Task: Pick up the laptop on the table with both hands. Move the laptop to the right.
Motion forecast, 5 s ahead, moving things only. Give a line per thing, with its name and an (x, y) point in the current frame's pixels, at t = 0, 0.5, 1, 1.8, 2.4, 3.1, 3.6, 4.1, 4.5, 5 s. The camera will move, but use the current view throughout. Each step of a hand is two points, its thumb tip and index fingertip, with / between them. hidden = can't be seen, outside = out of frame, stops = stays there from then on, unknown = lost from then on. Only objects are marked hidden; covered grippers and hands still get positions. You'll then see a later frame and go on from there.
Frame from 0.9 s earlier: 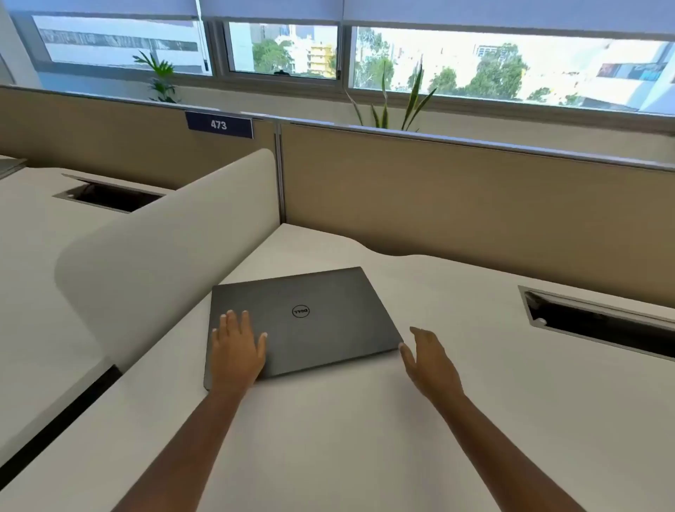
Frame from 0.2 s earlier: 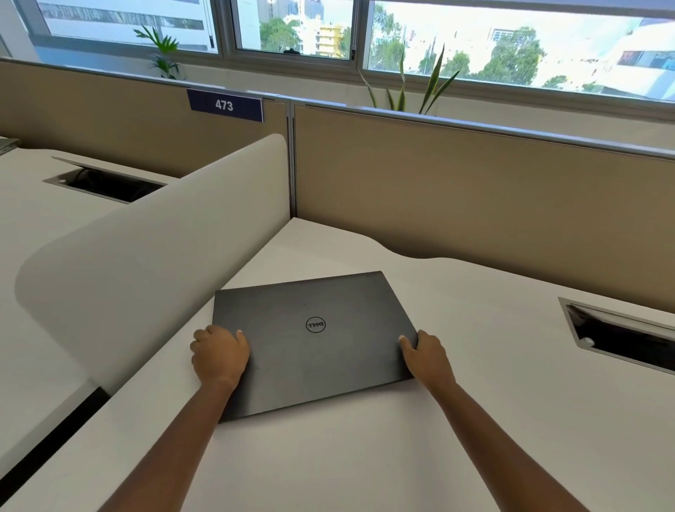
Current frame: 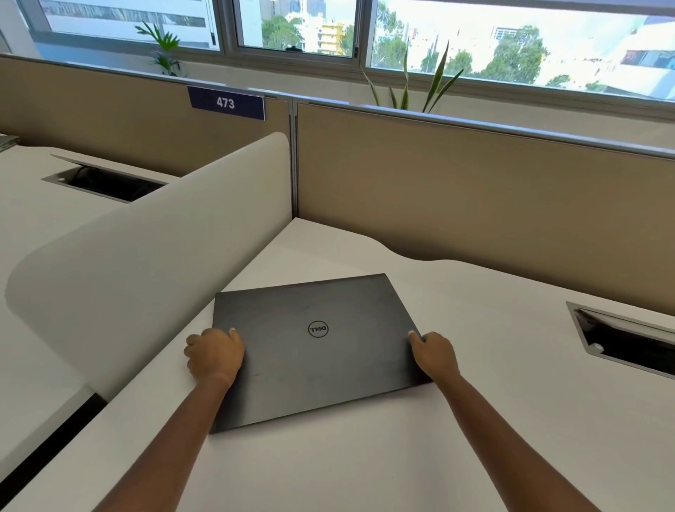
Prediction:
dark gray Dell laptop: (317, 341) (317, 340) (356, 364) (574, 444) outside outside outside outside outside outside
left hand: (229, 332)/(205, 343) (222, 321)/(213, 344) (257, 330)/(248, 356) (427, 389)/(417, 418) (553, 449)/(529, 472) (568, 421)/(544, 446) (585, 420)/(556, 435) (584, 426)/(561, 442) (612, 450)/(577, 445) outside/(595, 475)
right hand: (414, 330)/(422, 354) (406, 319)/(416, 346) (460, 354)/(484, 392) outside outside outside outside outside outside outside

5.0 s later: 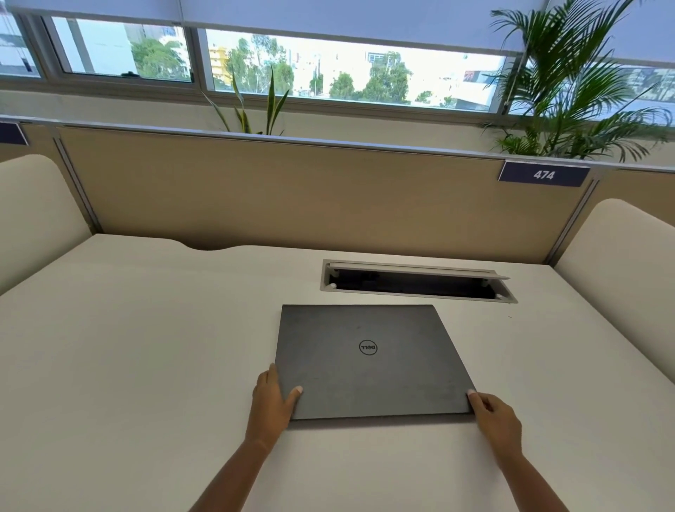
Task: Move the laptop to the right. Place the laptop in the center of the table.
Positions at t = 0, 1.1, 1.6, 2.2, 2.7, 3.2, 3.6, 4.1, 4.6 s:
left hand: (299, 386)/(276, 365) (280, 358)/(267, 367) (274, 361)/(268, 378) (273, 371)/(272, 391) (270, 384)/(262, 405) (270, 382)/(254, 398) (270, 383)/(256, 399) (268, 383)/(259, 400) (287, 377)/(273, 367)
right hand: (473, 392)/(470, 400) (452, 373)/(468, 385) (461, 367)/(473, 388) (462, 391)/(474, 401) (465, 409)/(464, 405) (467, 405)/(465, 404) (468, 403)/(466, 400) (465, 406)/(465, 403) (460, 401)/(466, 399)

